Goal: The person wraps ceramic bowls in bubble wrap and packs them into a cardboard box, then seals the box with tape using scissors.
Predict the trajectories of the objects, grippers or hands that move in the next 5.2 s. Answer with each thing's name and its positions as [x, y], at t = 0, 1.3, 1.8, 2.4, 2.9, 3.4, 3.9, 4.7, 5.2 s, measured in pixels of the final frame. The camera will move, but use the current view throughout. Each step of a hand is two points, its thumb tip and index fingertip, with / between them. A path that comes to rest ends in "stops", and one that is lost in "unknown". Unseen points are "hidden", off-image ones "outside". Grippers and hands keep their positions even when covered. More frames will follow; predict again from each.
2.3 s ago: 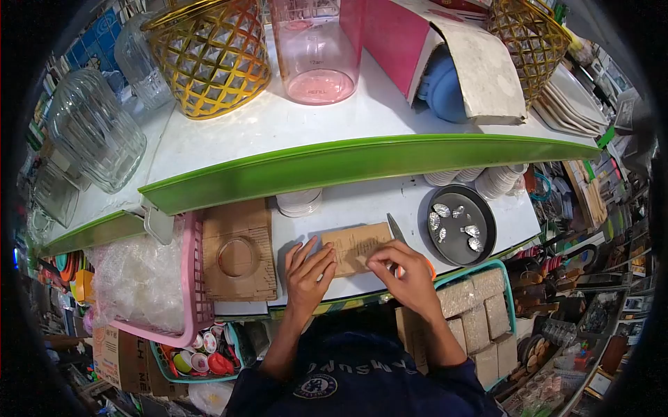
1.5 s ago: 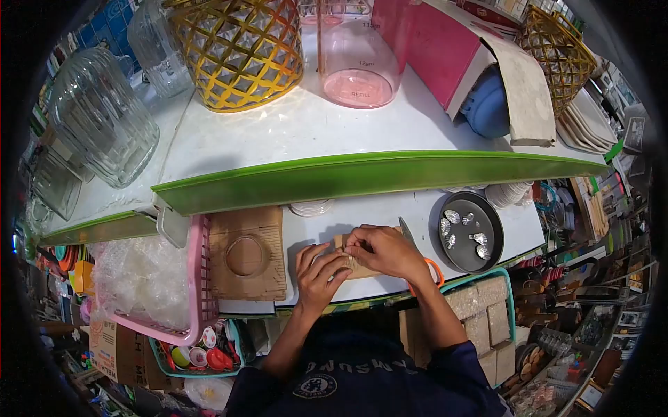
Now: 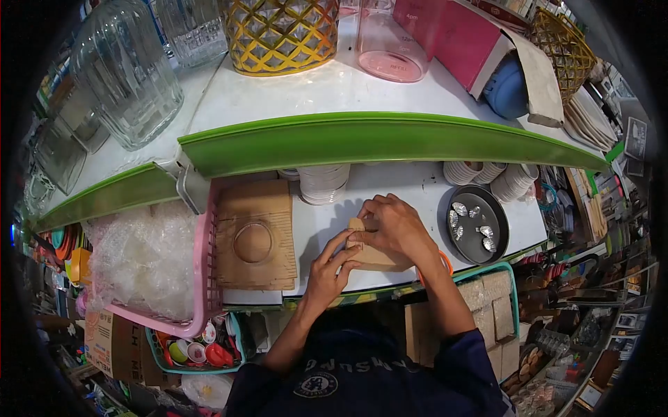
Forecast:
small brown cardboard box: [376, 253] [370, 262] [370, 259] [354, 257] [359, 256] [366, 251] stops
left hand: [359, 262]/[358, 248] [358, 312]/[366, 299] [356, 299]/[368, 294] [343, 291]/[325, 267] [336, 263]/[317, 243] [344, 244]/[328, 224] [343, 248]/[331, 227] stops
right hand: [358, 237]/[363, 213] [349, 240]/[353, 231] [352, 230]/[355, 229] [376, 227]/[384, 236] [387, 246]/[397, 246] [393, 244]/[390, 227] [392, 239]/[387, 227] [393, 248]/[386, 231] [393, 247]/[388, 229]

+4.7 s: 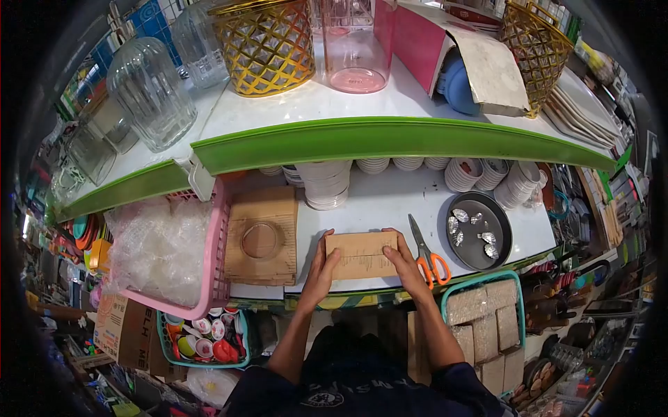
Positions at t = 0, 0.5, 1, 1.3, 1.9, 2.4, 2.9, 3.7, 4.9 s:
small brown cardboard box: [362, 255] [361, 256] [350, 288] [257, 322] [167, 292] [161, 277] [175, 266] [168, 283] [263, 301]
clear bubble wrap sheet: hidden hidden hidden hidden hidden [132, 233] [103, 259] [123, 266] [210, 233]
left hand: [337, 250]/[331, 233] [337, 252]/[330, 233] [321, 293]/[306, 258] [232, 335]/[208, 285] [129, 264]/[134, 246] [115, 224]/[114, 218] [87, 262]/[74, 252] [113, 282]/[106, 259] [171, 279]/[171, 261]
right hand: [386, 248]/[382, 234] [385, 248]/[383, 232] [379, 284]/[378, 250] [281, 337]/[290, 275] [171, 297]/[178, 253] [164, 276]/[168, 240] [179, 267]/[186, 231] [167, 277]/[176, 236] [303, 299]/[267, 255]

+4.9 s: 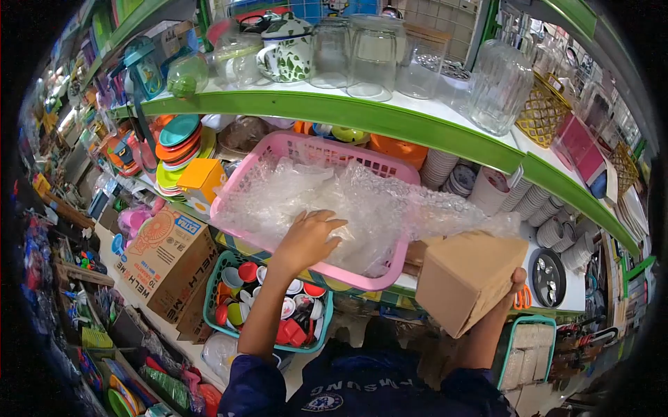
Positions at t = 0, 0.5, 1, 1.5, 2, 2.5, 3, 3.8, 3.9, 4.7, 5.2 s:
small brown cardboard box: [468, 279] [496, 299] [484, 312] [488, 330] [520, 329] [546, 316] [542, 300] [533, 294] [532, 289] [529, 291] [527, 301]
clear bubble wrap sheet: [428, 211] [457, 218] [450, 223] [463, 244] [473, 246] [482, 245] [494, 251] [495, 262] [499, 261] [493, 256] [526, 253]
left hand: [337, 240]/[342, 221] [337, 223]/[340, 202] [425, 302]/[429, 299] [448, 260]/[455, 261] [473, 256]/[480, 244] [490, 249]/[491, 232] [493, 263]/[502, 242] [493, 271]/[489, 256] [493, 285]/[487, 268] [494, 255]/[490, 253] [538, 238]/[537, 233]
right hand: [517, 275]/[490, 242] [536, 302]/[517, 266] [522, 310]/[507, 275] [526, 324]/[505, 281] [546, 327]/[533, 284] [571, 312]/[558, 285] [569, 299]/[553, 273] [560, 294]/[544, 268] [558, 291]/[544, 269] [554, 290]/[541, 271] [552, 299]/[537, 278]

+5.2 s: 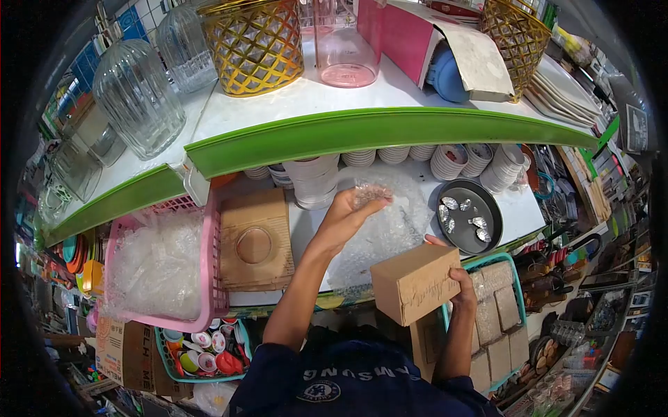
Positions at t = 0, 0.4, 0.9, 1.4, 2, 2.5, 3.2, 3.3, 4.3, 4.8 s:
small brown cardboard box: [415, 281] [414, 259] [404, 251] [384, 238] [379, 227] [379, 223] [373, 248] [375, 249] [371, 251] [369, 251]
clear bubble wrap sheet: [381, 224] [391, 206] [373, 203] [368, 199] [378, 194] [365, 200] [363, 214] stops
left hand: [385, 201]/[388, 192] [394, 151]/[395, 144] [361, 135]/[354, 132] [365, 139]/[359, 133] [369, 147]/[362, 143] [364, 286]/[360, 271] [365, 298]/[360, 279] [360, 297]/[358, 279] [347, 299]/[348, 284] unknown
right hand: [452, 274]/[430, 239] [451, 249]/[430, 222] [433, 240]/[420, 215] [403, 226]/[396, 208] [397, 216]/[392, 205] [397, 210]/[391, 200] [399, 238]/[389, 227] [398, 240]/[391, 229] [392, 240]/[387, 229] [388, 240]/[388, 230]

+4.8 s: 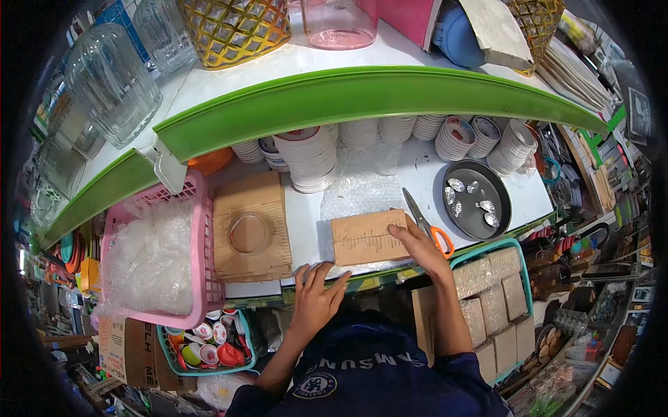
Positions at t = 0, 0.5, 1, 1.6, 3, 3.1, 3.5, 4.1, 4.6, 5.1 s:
right hand: [391, 225]/[391, 213] [392, 233]/[404, 218] [394, 240]/[399, 229] [398, 270]/[393, 234] [395, 264]/[393, 234] [395, 263]/[392, 235] [394, 262]/[392, 233] [395, 260]/[394, 224] [396, 261]/[396, 221] [399, 267]/[394, 225]

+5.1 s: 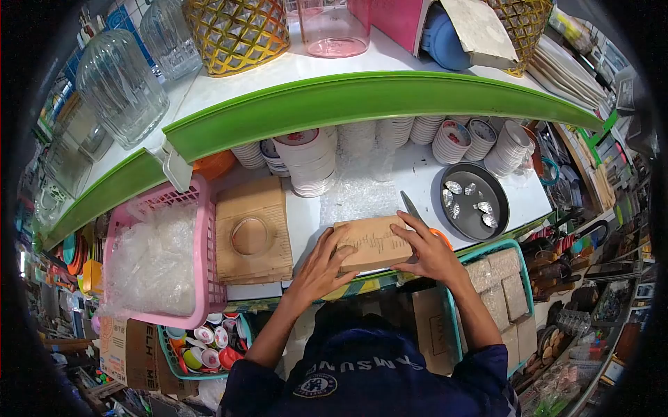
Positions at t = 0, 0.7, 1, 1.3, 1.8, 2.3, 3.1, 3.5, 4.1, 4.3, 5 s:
small brown cardboard box: [373, 243] [374, 258] [373, 252] [372, 241] [371, 249] [371, 235] [374, 239] [372, 234] [371, 247] stops
left hand: [354, 273]/[352, 247] [357, 291]/[350, 247] [358, 277]/[345, 231] [355, 257]/[340, 218] [352, 263]/[341, 229] [384, 287]/[386, 252] [379, 265]/[380, 220] [383, 258]/[378, 212] [382, 273]/[379, 225] [382, 273]/[379, 225] [380, 271]/[374, 231]
right hand: [398, 268]/[392, 227] [401, 285]/[394, 235] [401, 272]/[393, 226] [398, 254]/[394, 224] [397, 260]/[396, 240] [394, 236]/[395, 235] [387, 212]/[388, 217] [377, 192]/[388, 186] [379, 181]/[377, 168] [387, 167]/[388, 155] [390, 278]/[379, 225]

